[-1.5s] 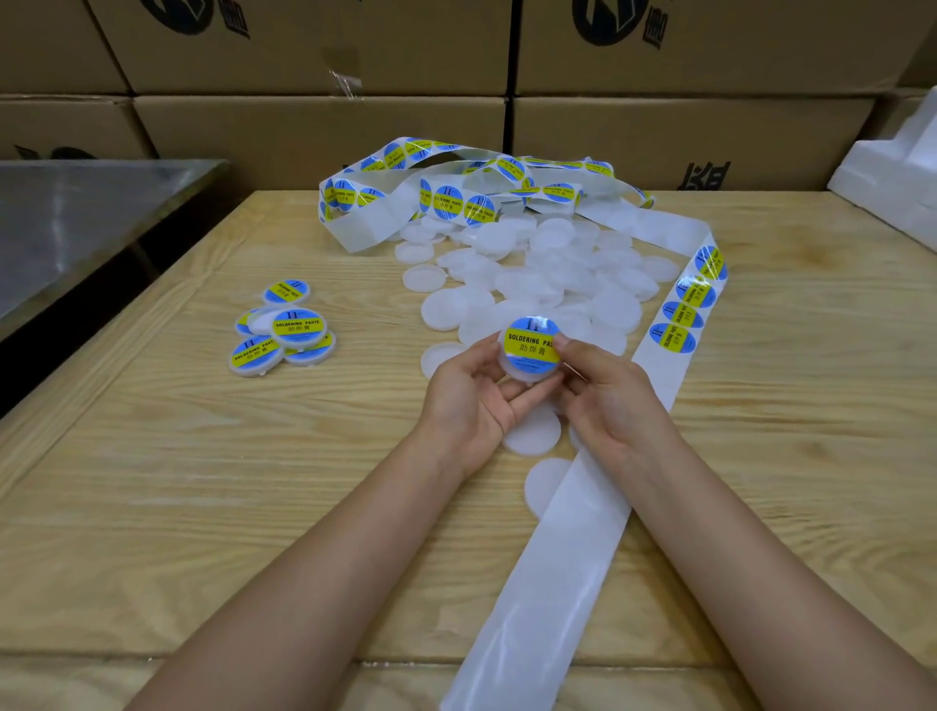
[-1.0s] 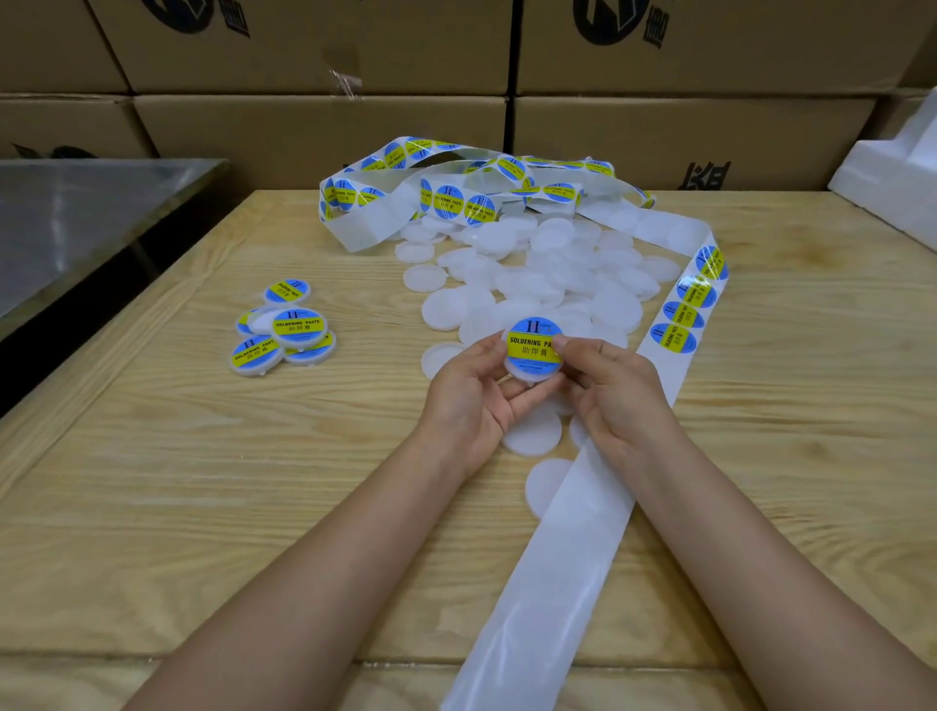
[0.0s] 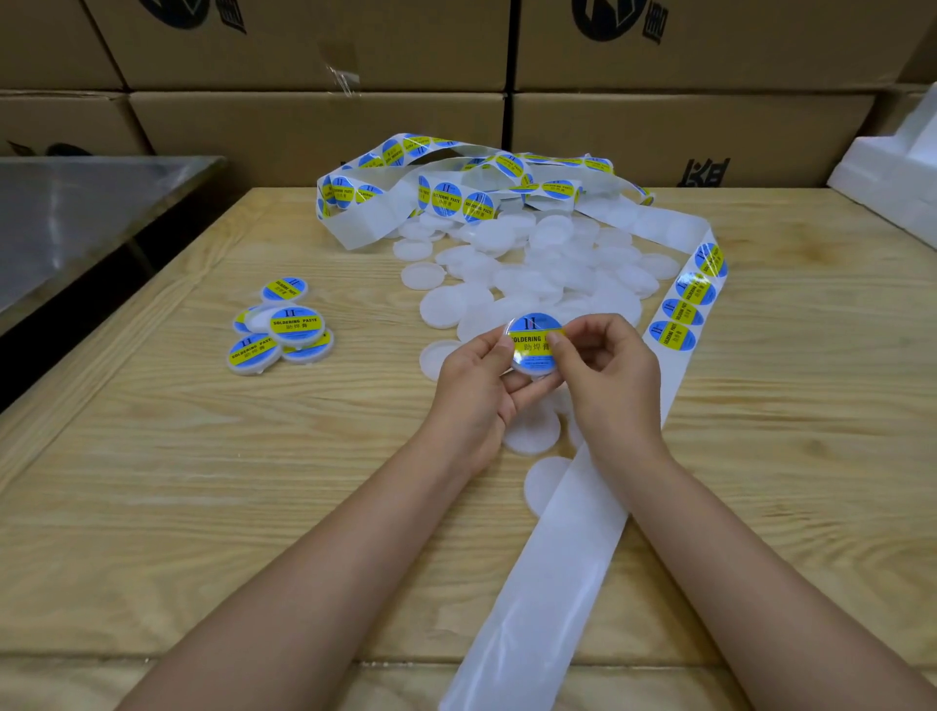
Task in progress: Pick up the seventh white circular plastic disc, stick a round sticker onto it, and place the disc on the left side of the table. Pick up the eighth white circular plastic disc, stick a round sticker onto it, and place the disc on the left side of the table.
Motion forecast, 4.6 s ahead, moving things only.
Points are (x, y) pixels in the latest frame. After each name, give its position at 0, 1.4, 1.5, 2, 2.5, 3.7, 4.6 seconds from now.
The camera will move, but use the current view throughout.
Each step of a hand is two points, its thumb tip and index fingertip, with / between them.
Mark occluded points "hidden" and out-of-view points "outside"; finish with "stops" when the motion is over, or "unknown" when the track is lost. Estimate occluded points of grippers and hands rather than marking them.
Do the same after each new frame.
white plastic disc: (533, 346) (544, 351) (546, 352) (530, 344) (371, 310) (328, 331) (328, 331)
round blue and yellow sticker: (672, 336) (672, 336) (672, 336) (672, 336) (672, 336) (674, 356) (665, 363)
long white strip of stickers: (669, 365) (669, 365) (669, 365) (669, 365) (650, 365) (666, 389) (661, 399)
left hand: (513, 338)/(539, 329) (524, 343)/(550, 332) (526, 343)/(548, 332) (514, 334)/(527, 328) (368, 320)/(367, 302) (518, 387)/(516, 385) (631, 510)/(638, 492)
right hand: (552, 335)/(563, 331) (568, 320)/(567, 327) (569, 321)/(567, 329) (525, 354)/(545, 313) (673, 330)/(667, 314) (682, 358)/(680, 339) (669, 348)/(677, 351)

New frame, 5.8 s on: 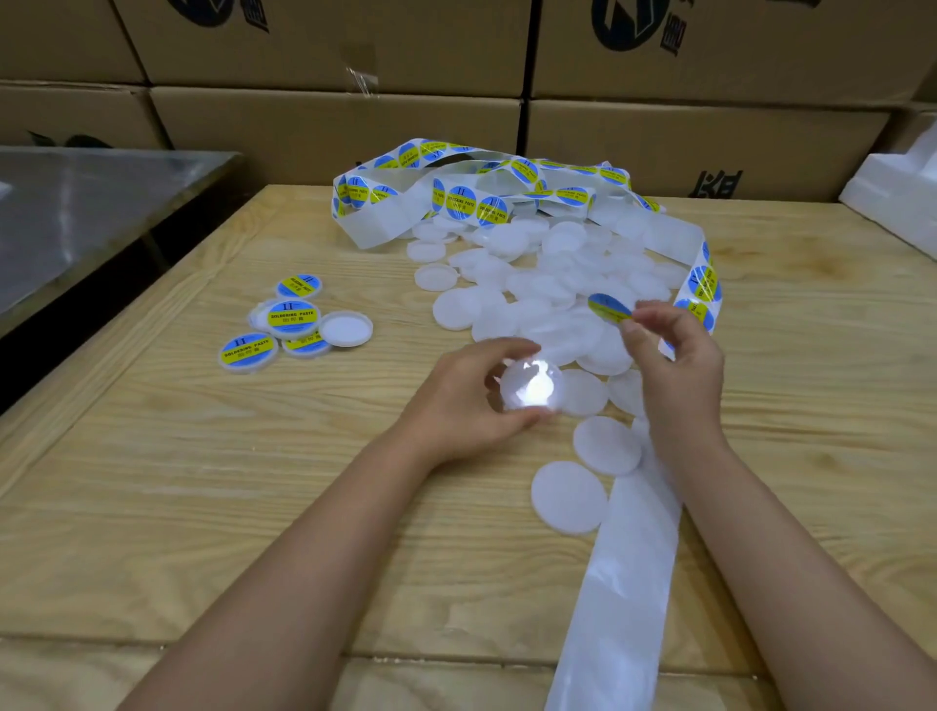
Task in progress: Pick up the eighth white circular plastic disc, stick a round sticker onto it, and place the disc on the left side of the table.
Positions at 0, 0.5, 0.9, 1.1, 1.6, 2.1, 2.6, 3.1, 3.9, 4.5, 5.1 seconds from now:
white plastic disc: (531, 386) (540, 358) (535, 351) (535, 351) (542, 357) (543, 356) (545, 353) (545, 349) (561, 355) (545, 353) (556, 342)
round blue and yellow sticker: (609, 308) (599, 300) (589, 292) (566, 329) (546, 354) (544, 354) (545, 352) (545, 349) (561, 355) (545, 353) (556, 342)
left hand: (548, 413)/(540, 349) (527, 341)/(524, 320) (509, 344)/(528, 341) (510, 347)/(528, 341) (518, 350)/(536, 348) (517, 347)/(532, 346) (516, 342)/(531, 345) (522, 341)/(533, 345) (534, 352)/(545, 349) (516, 341)/(536, 343) (519, 339)/(533, 345)
right hand: (623, 325)/(631, 316) (553, 355)/(565, 294) (601, 307)/(614, 296) (590, 320)/(588, 321) (568, 337)/(564, 336) (567, 337)/(561, 340) (560, 334)/(561, 350) (564, 336)/(573, 339) (540, 331)/(576, 329) (570, 329)/(570, 342) (516, 351)/(575, 323)

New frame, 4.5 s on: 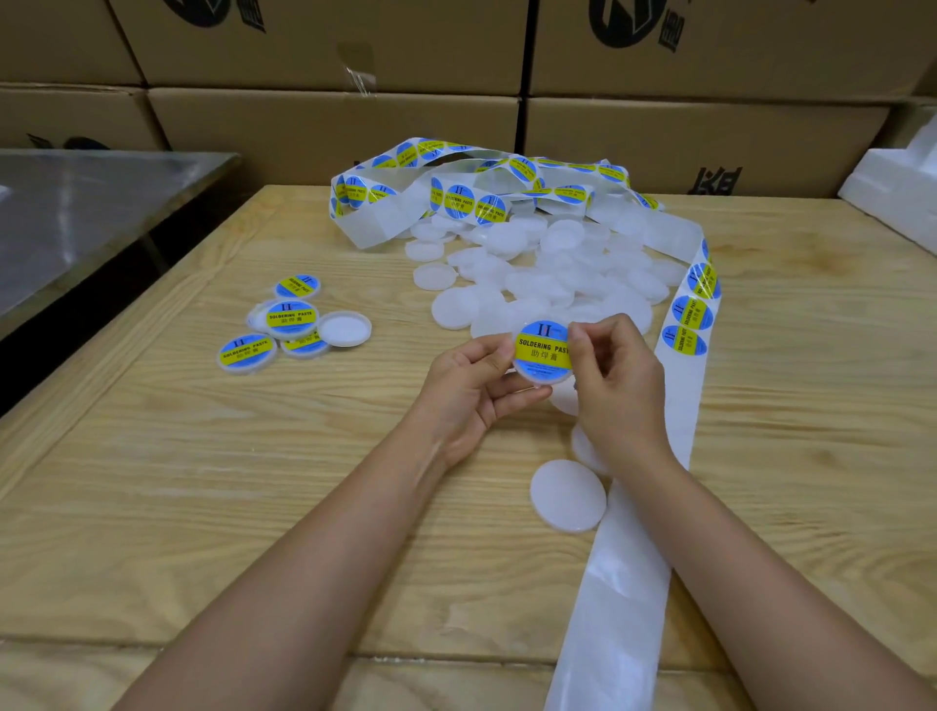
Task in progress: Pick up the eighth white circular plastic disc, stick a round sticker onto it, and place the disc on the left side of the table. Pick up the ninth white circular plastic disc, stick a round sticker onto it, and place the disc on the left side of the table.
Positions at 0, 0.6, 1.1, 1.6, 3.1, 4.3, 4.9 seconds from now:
white plastic disc: (543, 352) (555, 341) (370, 286) (328, 308) stops
round blue and yellow sticker: (543, 352) (554, 341) (374, 286) hidden hidden hidden hidden
round blue and yellow sticker: (684, 340) (684, 340) (684, 340) (684, 340) (632, 400) (617, 436) (616, 436)
long white strip of stickers: (681, 387) (681, 387) (681, 387) (664, 444) (637, 438) (610, 469) (615, 470)
left hand: (515, 340)/(534, 341) (517, 338)/(532, 344) (360, 277)/(367, 285) (329, 317)/(325, 315) (635, 446)/(616, 441) (602, 407)/(603, 392) (598, 408)/(596, 391)
right hand: (569, 327)/(569, 340) (514, 351)/(574, 322) (645, 325)/(643, 321) (646, 338)/(661, 390) (657, 355)/(645, 367) (621, 409)/(610, 399) (616, 411)/(616, 408)

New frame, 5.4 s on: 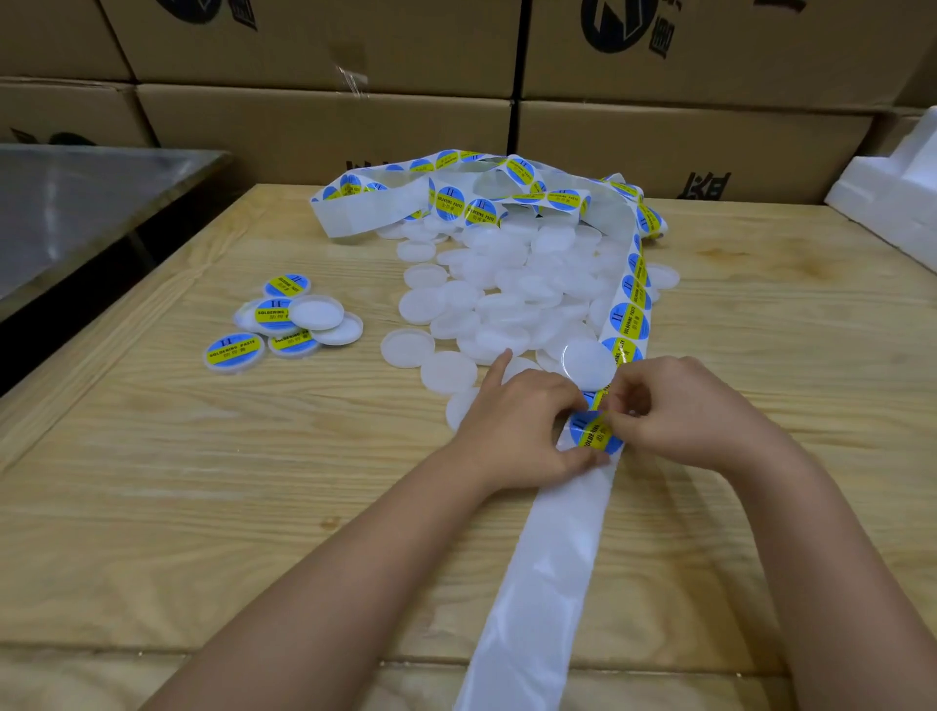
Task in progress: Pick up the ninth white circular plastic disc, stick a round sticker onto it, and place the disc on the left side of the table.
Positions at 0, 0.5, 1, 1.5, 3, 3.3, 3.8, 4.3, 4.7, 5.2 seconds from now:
white plastic disc: (520, 368) (521, 380) (527, 383) (538, 360) (540, 357) (541, 358) (540, 356) (542, 350) (562, 356) (535, 346)
round blue and yellow sticker: (594, 431) (603, 382) (563, 337) (559, 286) (543, 355) (543, 358) (540, 355) (543, 349) (563, 356) (535, 346)
long white strip of stickers: (589, 469) (583, 441) stops
left hand: (611, 440)/(586, 411) (535, 357)/(536, 354) (547, 392)/(516, 360) (525, 387)/(540, 314) (519, 364)/(533, 349) (522, 363)/(537, 351) (523, 363)/(540, 351) (522, 357)/(537, 344) (533, 367)/(543, 347) (504, 352)/(521, 334)
right hand: (613, 417)/(615, 423) (619, 366)/(616, 372) (581, 336)/(580, 342) (554, 352)/(564, 302) (562, 338)/(560, 356) (562, 339)/(564, 359) (559, 338)/(568, 353) (566, 330)/(590, 305) (545, 326)/(583, 336) (562, 331)/(566, 336)

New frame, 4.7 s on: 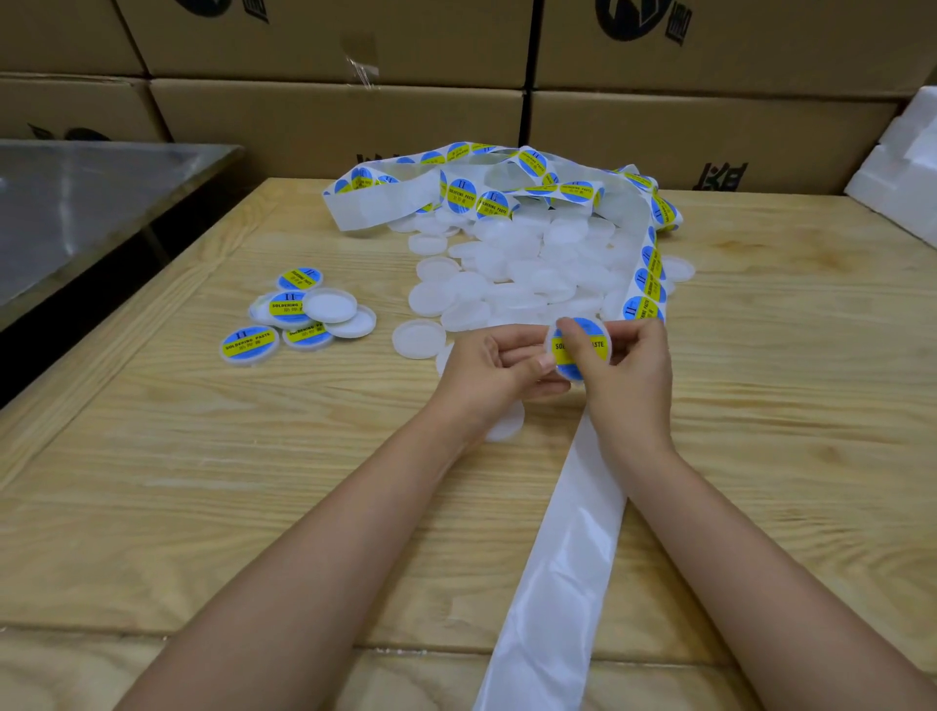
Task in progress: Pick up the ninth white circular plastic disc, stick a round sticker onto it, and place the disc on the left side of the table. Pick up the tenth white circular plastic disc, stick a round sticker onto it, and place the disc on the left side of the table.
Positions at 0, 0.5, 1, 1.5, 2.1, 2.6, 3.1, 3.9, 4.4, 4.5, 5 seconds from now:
white plastic disc: (578, 349) (552, 338) (540, 347) (386, 295) (378, 307) stops
white plastic disc: hidden hidden hidden (585, 353) (585, 353) (585, 353) (585, 353) (585, 353) (585, 353) (576, 362) (567, 393)
round blue and yellow sticker: (580, 349) (551, 338) (540, 347) hidden hidden hidden hidden hidden hidden hidden hidden
round blue and yellow sticker: (616, 394) (616, 394) (616, 394) (616, 394) (616, 394) (620, 390) (621, 383) (619, 386) (624, 396) (631, 396) (628, 349)
long white strip of stickers: (593, 440) (593, 440) (593, 440) (593, 440) (593, 440) (619, 427) (614, 422) (614, 426) (615, 426) (613, 427) (599, 438)
left hand: (548, 360)/(558, 340) (519, 345)/(536, 326) (524, 339)/(543, 336) (374, 314)/(384, 295) (377, 324)/(382, 284) (583, 424)/(590, 412) (584, 421)/(584, 404) (584, 423)/(584, 404) (583, 418)/(585, 374) (573, 391)/(578, 348) (573, 411)/(556, 377)
right hand: (561, 319)/(599, 328) (578, 324)/(582, 329) (518, 364)/(553, 318) (639, 327)/(634, 309) (629, 365)/(636, 343) (613, 367)/(616, 353) (614, 376)/(623, 363) (635, 367)/(631, 347) (635, 368)/(645, 394) (633, 356)/(664, 393) (665, 339)/(647, 340)

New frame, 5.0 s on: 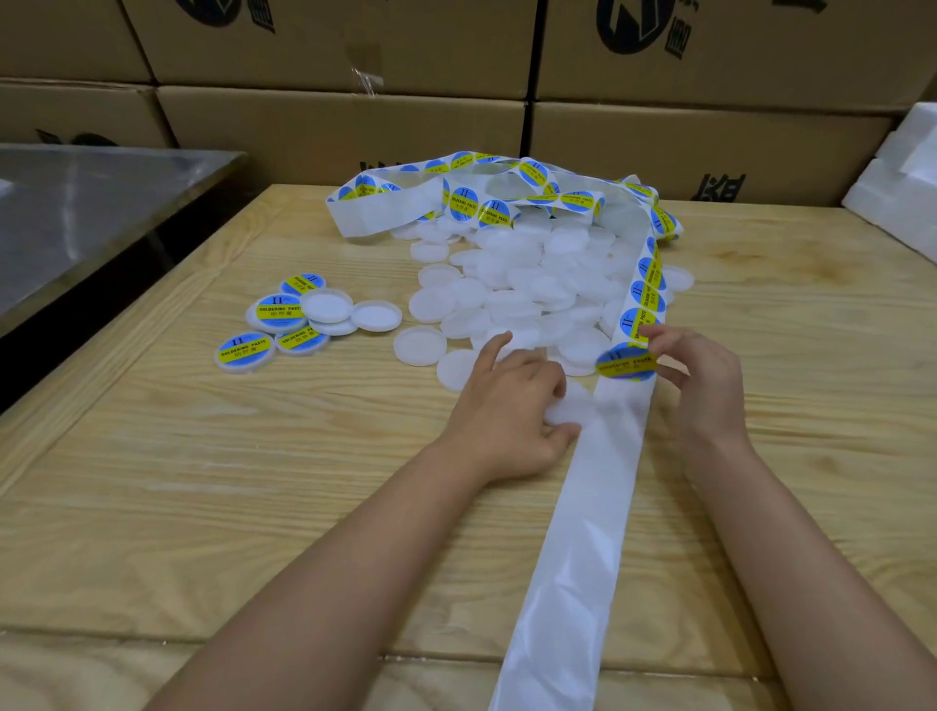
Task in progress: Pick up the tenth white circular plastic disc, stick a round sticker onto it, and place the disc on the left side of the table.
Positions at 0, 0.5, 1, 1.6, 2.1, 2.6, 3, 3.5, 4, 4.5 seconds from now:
white plastic disc: (567, 403) (560, 366) (549, 351) (553, 358) (555, 358) (551, 354) (555, 345) (569, 354) (554, 346) (547, 352)
round blue and yellow sticker: (627, 361) (616, 326) (605, 288) (558, 352) (557, 352) (554, 351) (555, 344) (569, 356) (556, 345) (546, 354)
left hand: (572, 419)/(555, 385) (571, 365)/(541, 318) (523, 352)/(531, 356) (525, 353)/(529, 356) (527, 354)/(533, 352) (528, 352)/(531, 357) (534, 345)/(540, 350) (541, 357)/(545, 358) (525, 352)/(526, 352) (516, 348)/(528, 348)
right hand: (664, 349)/(646, 350) (579, 354)/(598, 294) (612, 312)/(622, 296) (576, 337)/(583, 345) (573, 337)/(578, 338) (574, 335)/(577, 352) (575, 335)/(580, 338) (587, 322)/(593, 340) (532, 347)/(567, 333) (575, 325)/(579, 351)

